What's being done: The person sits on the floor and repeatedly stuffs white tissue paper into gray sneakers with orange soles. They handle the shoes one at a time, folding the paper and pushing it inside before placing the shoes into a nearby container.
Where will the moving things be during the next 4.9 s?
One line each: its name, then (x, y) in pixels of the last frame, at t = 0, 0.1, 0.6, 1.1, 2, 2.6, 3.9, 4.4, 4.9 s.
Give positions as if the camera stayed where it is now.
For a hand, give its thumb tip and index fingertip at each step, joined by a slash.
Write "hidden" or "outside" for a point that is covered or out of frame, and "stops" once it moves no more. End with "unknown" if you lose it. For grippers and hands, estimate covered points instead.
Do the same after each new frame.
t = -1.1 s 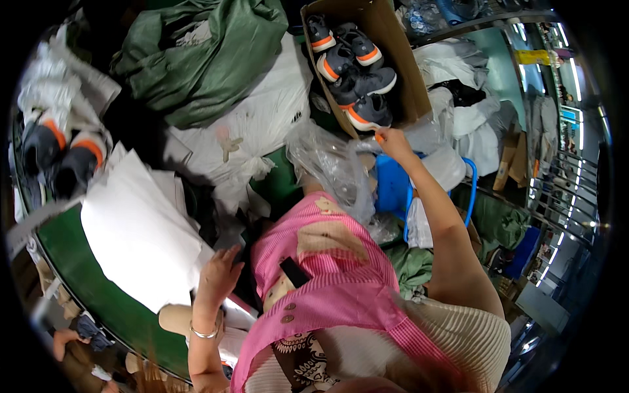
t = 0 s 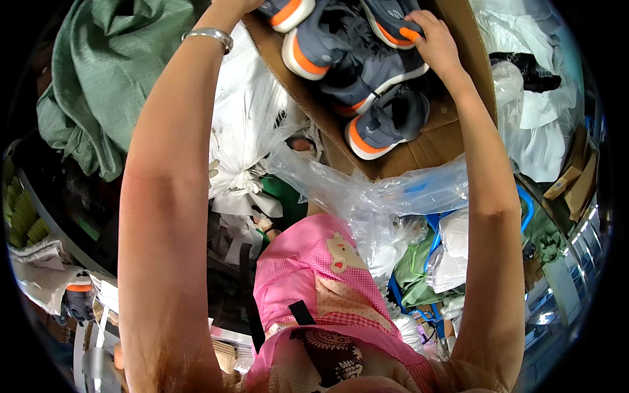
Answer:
gray sneaker with orange heel: (286, 11) (279, 14) (183, 381) outside (202, 350) (205, 350) (212, 343) stops
gray sneaker with orange heel: (391, 20) (393, 19) (292, 381) outside (189, 358) stops
stack of tissue-wrapped shoe inserts: hidden hidden hidden (281, 364) (281, 364) (281, 364) (281, 364) (281, 364) (267, 370)
left hand: outside outside (134, 386)/(153, 372) outside (202, 350)/(200, 352) (199, 347)/(199, 341) (222, 345)/(225, 336) (247, 389)/(244, 382) (287, 380)/(286, 377)
right hand: (419, 32)/(412, 16) (426, 33)/(420, 16) (401, 366)/(398, 314) outside (195, 351)/(194, 356) (190, 360)/(189, 357) (228, 355)/(220, 353) (227, 355)/(220, 356) (281, 389)/(274, 392)

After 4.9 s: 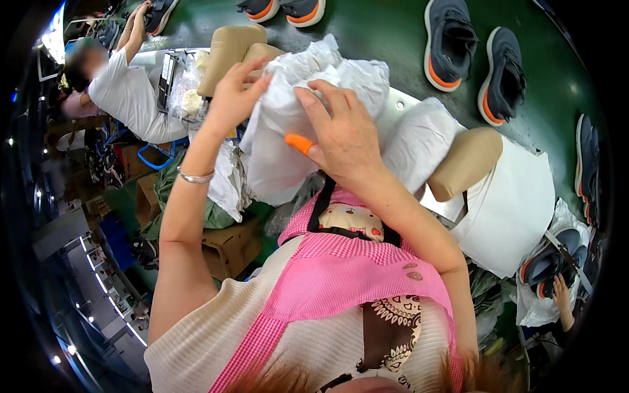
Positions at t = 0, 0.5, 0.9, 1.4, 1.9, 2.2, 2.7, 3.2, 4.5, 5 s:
stack of tissue-wrapped shoe inserts: (346, 108) (337, 122) (360, 105) stops
tissue-wrapped shoe insert: (275, 128) (328, 124) (325, 137) (305, 150) (235, 55) (236, 87) (334, 72) (519, 120) hidden hidden
white tissue paper sheet: (509, 206) (509, 206) (509, 206) (509, 206) (509, 206) (509, 206) (513, 216) (567, 279) (561, 162) (547, 193)
left hand: (270, 79)/(266, 59) (301, 75)/(296, 65) (312, 61)/(323, 56) (310, 55)/(324, 59) (256, 43)/(269, 33) (207, 39)/(223, 23) (411, 68)/(422, 60) (564, 177)/(558, 167) (554, 102)/(544, 90) (566, 97)/(557, 90)
right hand: (302, 133)/(304, 93) (336, 94)/(323, 59) (301, 85)/(300, 67) (267, 106)/(266, 85) (259, 31)/(284, 15) (359, 70)/(376, 38) (503, 186)/(507, 187) (585, 242)/(583, 237) (546, 148)/(561, 142) (574, 170)/(547, 120)

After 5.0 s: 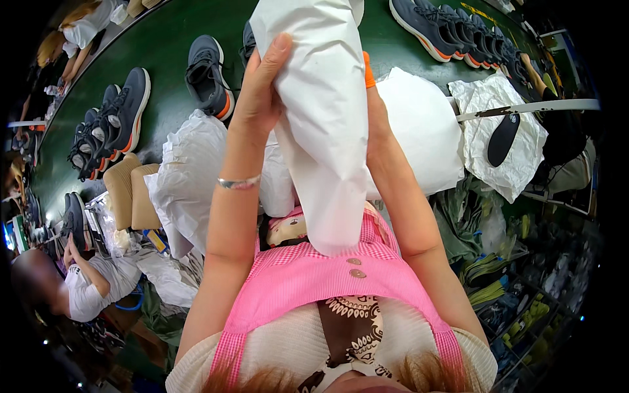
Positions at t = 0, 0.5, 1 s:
white tissue paper sheet: (322, 108) (285, 94) (257, 58)
left hand: (278, 31)/(296, 27) (212, 33)/(250, 18) (195, 44)/(223, 28)
right hand: (366, 57)/(315, 54) (360, 86)/(337, 71) (343, 78)/(342, 57)

